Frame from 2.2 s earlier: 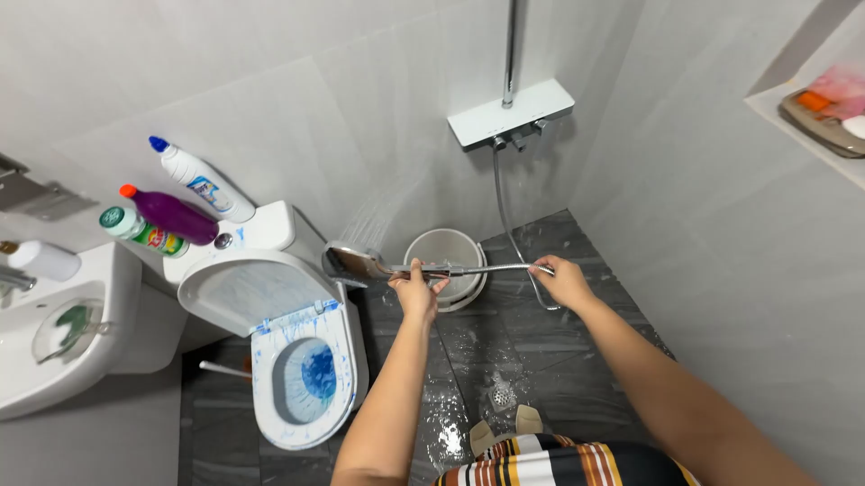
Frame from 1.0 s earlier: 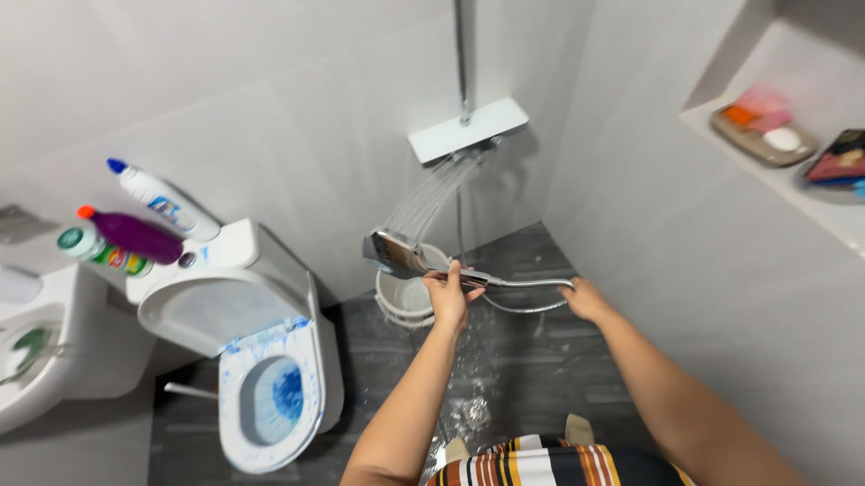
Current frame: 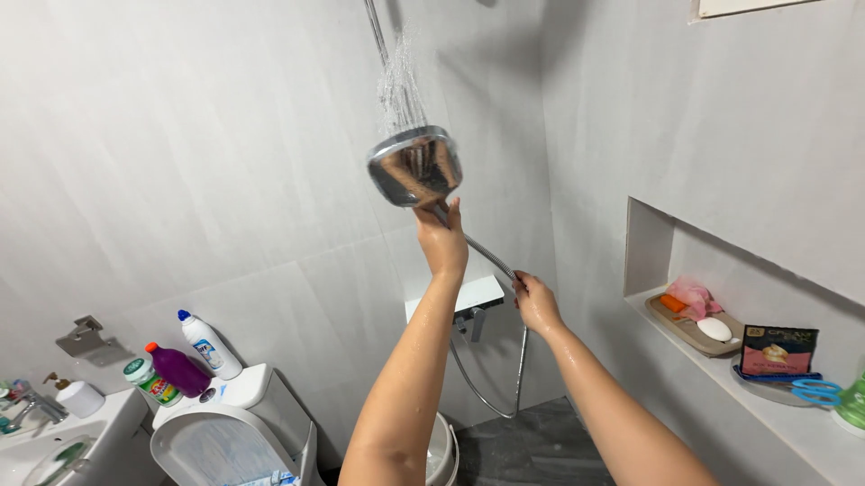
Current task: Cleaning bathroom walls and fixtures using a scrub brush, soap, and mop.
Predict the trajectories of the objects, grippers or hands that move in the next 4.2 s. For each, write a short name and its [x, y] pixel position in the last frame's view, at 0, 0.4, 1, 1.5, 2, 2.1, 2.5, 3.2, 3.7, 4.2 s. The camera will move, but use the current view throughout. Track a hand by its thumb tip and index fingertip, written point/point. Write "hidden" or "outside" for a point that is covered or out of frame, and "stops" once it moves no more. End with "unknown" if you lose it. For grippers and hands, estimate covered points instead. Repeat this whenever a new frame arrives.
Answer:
chrome handheld shower head: [416, 169] [428, 102] [419, 88] [436, 232] [405, 238] [411, 293] [407, 320] [392, 346] [412, 328] [401, 152]
flexible metal shower hose: [523, 354] [511, 347] [465, 307] [499, 393] [508, 391] [512, 417] [521, 431] [513, 436] [519, 435] [503, 347]
left hand: [457, 201]/[435, 200] [446, 147]/[428, 148] [411, 137]/[396, 126] [430, 267]/[422, 262] [421, 277]/[405, 268] [429, 328]/[413, 318] [430, 361]/[413, 344] [428, 377]/[414, 379] [438, 365]/[416, 358] [454, 183]/[438, 184]
right hand: [516, 281]/[515, 273] [483, 255]/[480, 245] [444, 236]/[438, 228] [476, 335]/[471, 330] [487, 332]/[484, 324] [497, 364]/[494, 358] [503, 394]/[500, 390] [518, 404]/[516, 398] [517, 404]/[513, 400] [522, 284]/[525, 276]

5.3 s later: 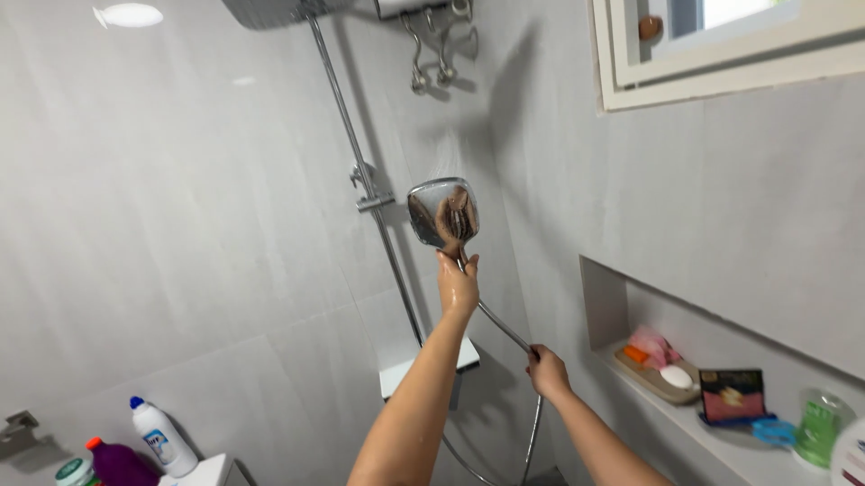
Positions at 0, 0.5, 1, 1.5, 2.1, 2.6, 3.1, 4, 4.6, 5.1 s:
chrome handheld shower head: [445, 216] [457, 239] [457, 278] [438, 353] [385, 453] [313, 407] [305, 323] [400, 209] [414, 100] [414, 76]
flexible metal shower hose: [537, 416] [554, 453] [539, 462] outside outside outside [464, 459] [436, 386] [426, 345] [412, 326]
left hand: [469, 258]/[447, 246] [479, 282]/[458, 274] [480, 320]/[458, 313] [473, 386]/[455, 383] [434, 462]/[419, 470] [368, 401]/[365, 404] [349, 334]/[337, 336] [393, 249]/[377, 246] [382, 156]/[376, 142] [374, 128]/[373, 107]
right hand: [530, 352]/[530, 347] [536, 373]/[536, 371] [544, 408]/[542, 401] [570, 455]/[567, 450] outside/[550, 484] [488, 417]/[492, 413] [431, 373]/[436, 371] [412, 325]/[414, 324] [376, 287]/[368, 280] [363, 265]/[352, 258]

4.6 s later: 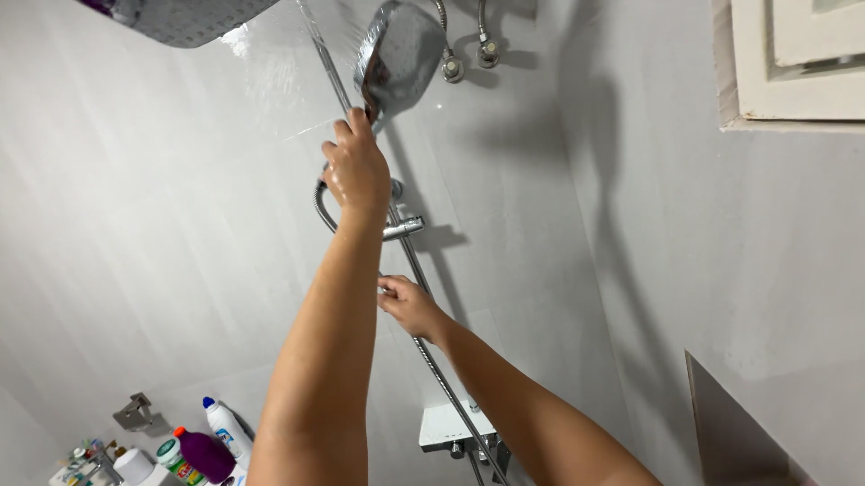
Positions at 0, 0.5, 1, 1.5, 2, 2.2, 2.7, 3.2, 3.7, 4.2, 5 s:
chrome handheld shower head: [396, 62] [402, 35] [405, 40] [308, 84] [381, 26] [391, 25] [296, 72] [403, 47] [403, 114] [408, 175] [197, 101]
flexible metal shower hose: [435, 370] [419, 345] [400, 335] [408, 333] [406, 335] [404, 335] [399, 338] [417, 354] [428, 385] [432, 373] [389, 408]
left hand: [365, 137]/[355, 121] [361, 107]/[355, 80] [364, 98]/[357, 70] [346, 76]/[337, 44] [364, 62]/[353, 46] [371, 66]/[351, 18] [361, 73]/[354, 59] [371, 89]/[360, 51] [366, 182]/[353, 152] [362, 236]/[354, 217] [170, 187]/[222, 195]
right hand: [375, 295]/[370, 287] [360, 269]/[353, 261] [344, 252]/[337, 253] [342, 241]/[338, 238] [349, 256]/[344, 249] [350, 258]/[344, 248] [334, 256]/[330, 247] [351, 270]/[342, 258] [377, 320]/[372, 308] [383, 331]/[382, 323] [337, 347]/[343, 331]

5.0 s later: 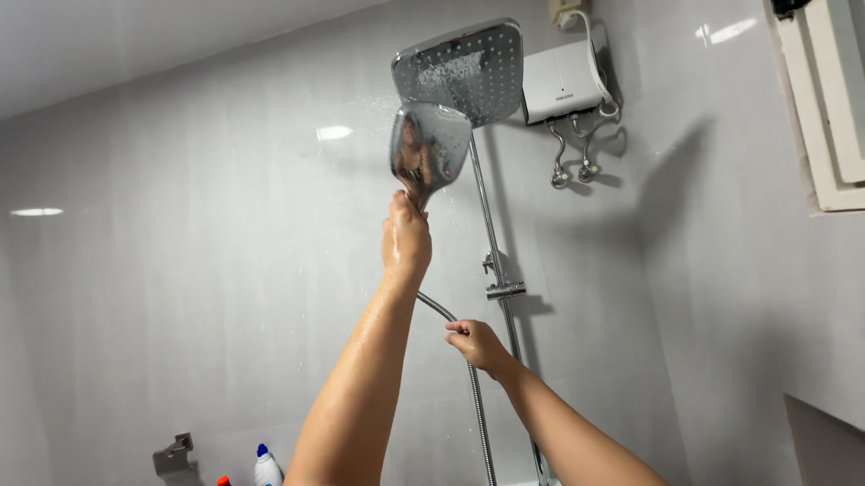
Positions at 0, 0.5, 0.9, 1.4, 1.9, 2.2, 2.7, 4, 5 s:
chrome handheld shower head: [428, 151] [530, 192] [545, 149] [432, 110] [544, 228] [554, 149] [566, 277] outside outside
flexible metal shower hose: [477, 397] [476, 412] [482, 413] [493, 439] [503, 465] [496, 448] outside outside outside
left hand: [401, 196]/[417, 207] [475, 239]/[473, 223] [488, 202]/[485, 187] [397, 176]/[418, 190] [487, 275]/[487, 255] [500, 204]/[494, 184] [513, 312]/[511, 289] outside outside
right hand: [447, 336]/[448, 329] [451, 347]/[453, 344] [448, 335]/[451, 335] [451, 355]/[453, 342] [467, 391]/[465, 382] [449, 357]/[453, 354] [493, 433]/[490, 420] outside outside

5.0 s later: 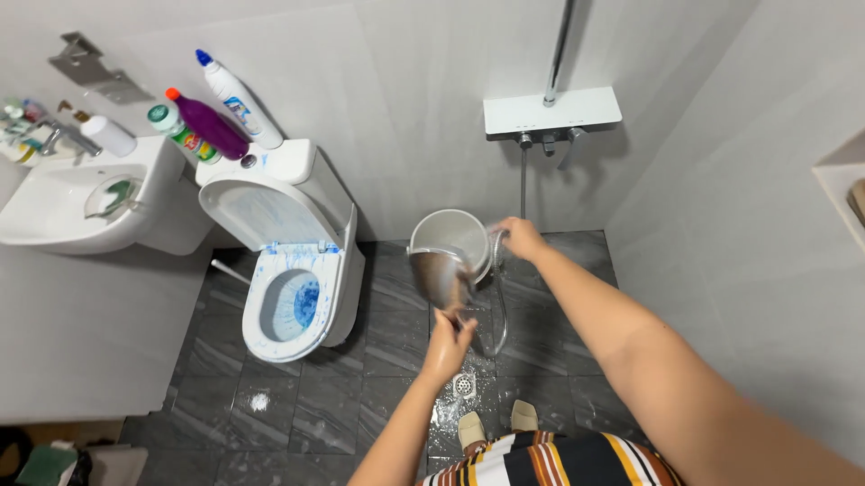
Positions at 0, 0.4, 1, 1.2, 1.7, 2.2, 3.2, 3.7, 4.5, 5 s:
chrome handheld shower head: [443, 278] [366, 275] [355, 233] [446, 275] [490, 195] [537, 189] outside hidden outside [843, 40]
flexible metal shower hose: [496, 257] [497, 229] [476, 214] [508, 238] [548, 280] [598, 362] [617, 340] [706, 308] [668, 336] [639, 350]
left hand: [475, 321]/[458, 305] [419, 303]/[391, 299] [393, 275]/[375, 261] [447, 317]/[435, 302] [493, 242]/[484, 226] [533, 249]/[527, 227] [791, 81]/[790, 34] unknown
right hand: [504, 240]/[491, 231] [509, 232]/[516, 229] [484, 224]/[502, 228] [503, 243]/[508, 231] [544, 290]/[551, 294] [621, 346]/[617, 354] [671, 315]/[658, 318] [761, 281]/[752, 270] [735, 308]/[719, 297] [714, 328]/[700, 319]

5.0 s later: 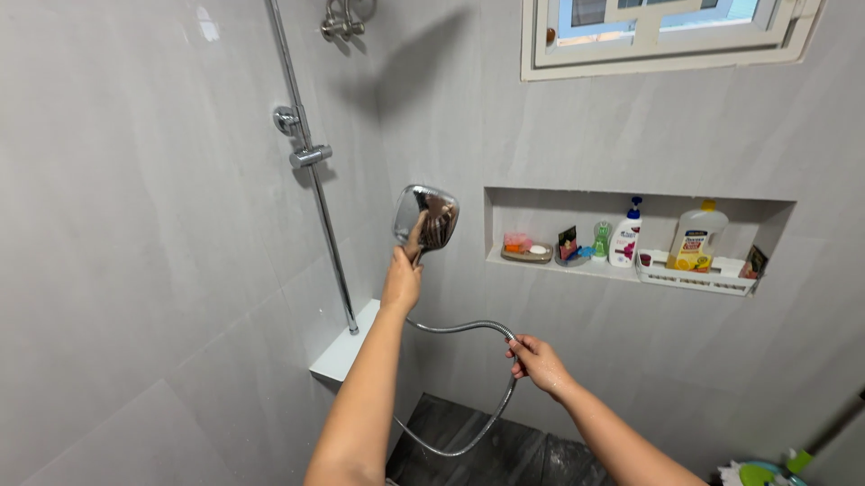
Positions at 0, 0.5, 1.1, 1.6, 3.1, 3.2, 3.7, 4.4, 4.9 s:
chrome handheld shower head: [424, 220] [448, 206] [414, 256] [519, 256] [628, 238] [633, 236] [459, 230] [369, 357] [393, 457]
flexible metal shower hose: [510, 392] [520, 402] [547, 413] [602, 432] [645, 423] [641, 423] [588, 412] [526, 430] [428, 432]
left hand: [420, 265]/[404, 254] [456, 247]/[429, 232] [462, 282]/[453, 277] [569, 295]/[559, 289] [653, 290]/[628, 279] [652, 290]/[630, 276] [516, 252]/[496, 247] [414, 383]/[399, 386] outside
right hand: [512, 341]/[506, 347] [526, 358]/[518, 358] [558, 375]/[550, 375] [632, 402]/[621, 402] [679, 407]/[669, 406] [674, 407]/[664, 405] [618, 382]/[609, 384] [538, 387]/[531, 394] [431, 422]/[428, 425]

